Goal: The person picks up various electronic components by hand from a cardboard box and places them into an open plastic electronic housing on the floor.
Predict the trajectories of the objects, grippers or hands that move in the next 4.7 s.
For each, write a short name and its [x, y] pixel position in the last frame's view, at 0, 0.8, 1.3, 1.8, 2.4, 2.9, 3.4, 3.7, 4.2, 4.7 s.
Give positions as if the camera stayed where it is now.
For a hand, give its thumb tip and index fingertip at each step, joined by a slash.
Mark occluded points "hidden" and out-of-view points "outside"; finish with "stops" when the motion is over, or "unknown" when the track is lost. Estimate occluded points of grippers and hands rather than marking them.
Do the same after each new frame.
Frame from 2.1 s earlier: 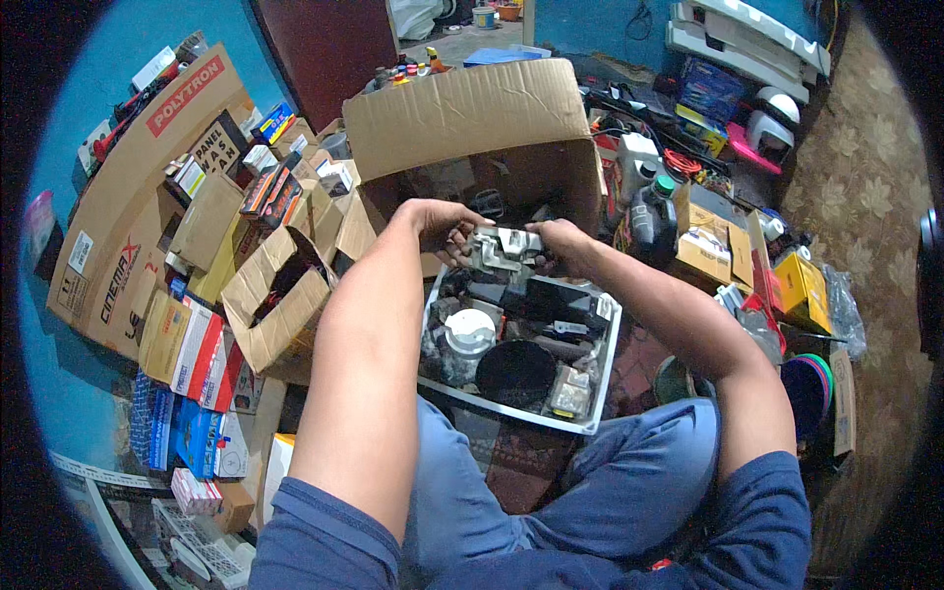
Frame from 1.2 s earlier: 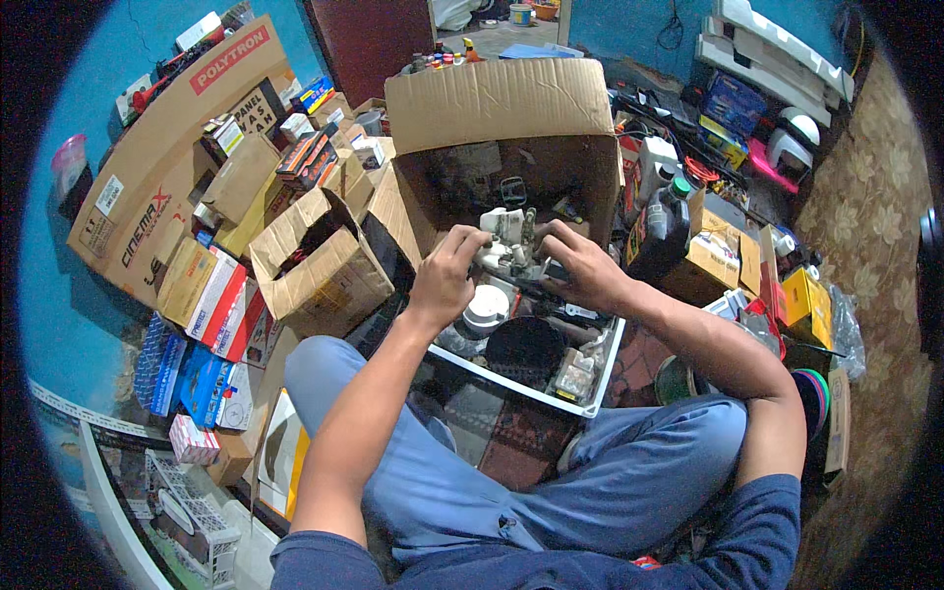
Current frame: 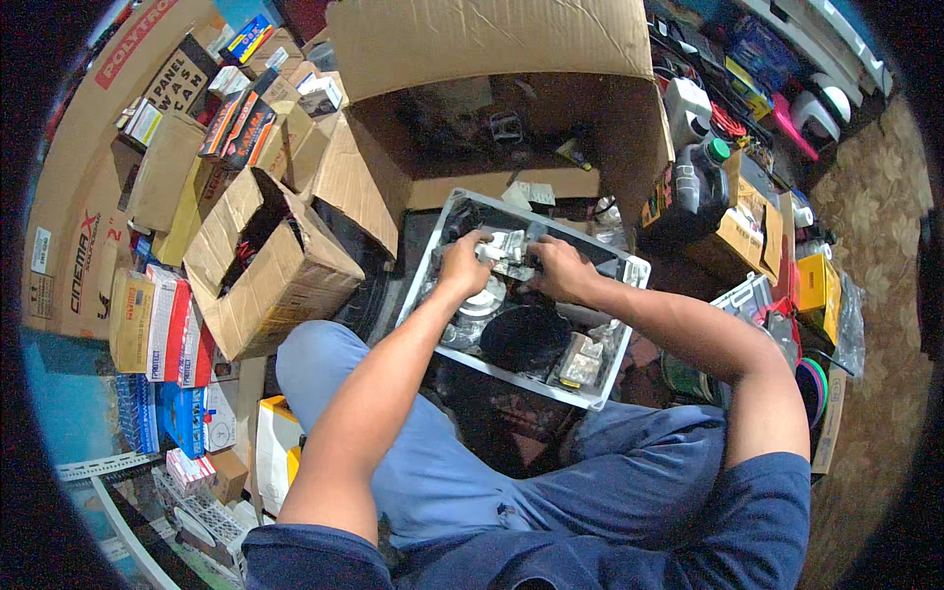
white and grey plastic mechanism: [507, 254] [563, 291] [575, 372] [578, 377] [573, 381] [575, 382] [578, 373] [573, 381] stops
left hand: [494, 262]/[490, 237] [547, 303]/[542, 273] [558, 386]/[565, 367] [557, 398]/[573, 375] [552, 402]/[563, 376] [559, 407]/[570, 371] [564, 391]/[559, 358] [563, 404]/[551, 363] stops
right hand: [531, 288]/[533, 253] [592, 325]/[586, 293] [601, 391]/[599, 381] [588, 400]/[606, 382] [582, 405]/[580, 378] [601, 400]/[593, 383] [597, 403]/[591, 376] [599, 400]/[594, 344] [581, 361]/[572, 331] [572, 351]/[572, 344]

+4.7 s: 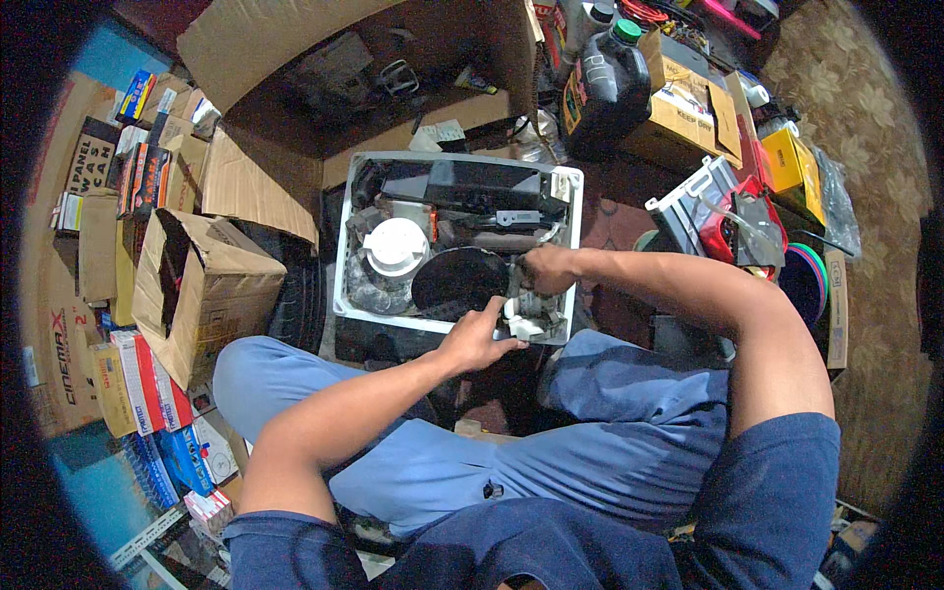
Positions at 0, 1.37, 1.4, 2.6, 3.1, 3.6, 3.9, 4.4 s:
plastic-wrapped component with label: [525, 282] [528, 263] [527, 262] [533, 257] [532, 262] [539, 260] stops
left hand: [522, 343]/[504, 307] [509, 344]/[511, 295] [507, 343]/[511, 295] [523, 332]/[521, 285] [524, 333]/[517, 293] [484, 267]/[470, 257] [431, 247]/[412, 236] [211, 372]/[207, 343]
right hand: [528, 285]/[529, 277] [540, 260]/[538, 235] [540, 259]/[537, 235] [561, 254]/[540, 224] [549, 248]/[526, 229] [497, 213]/[508, 186] [486, 180]/[471, 161] [507, 177]/[499, 150]

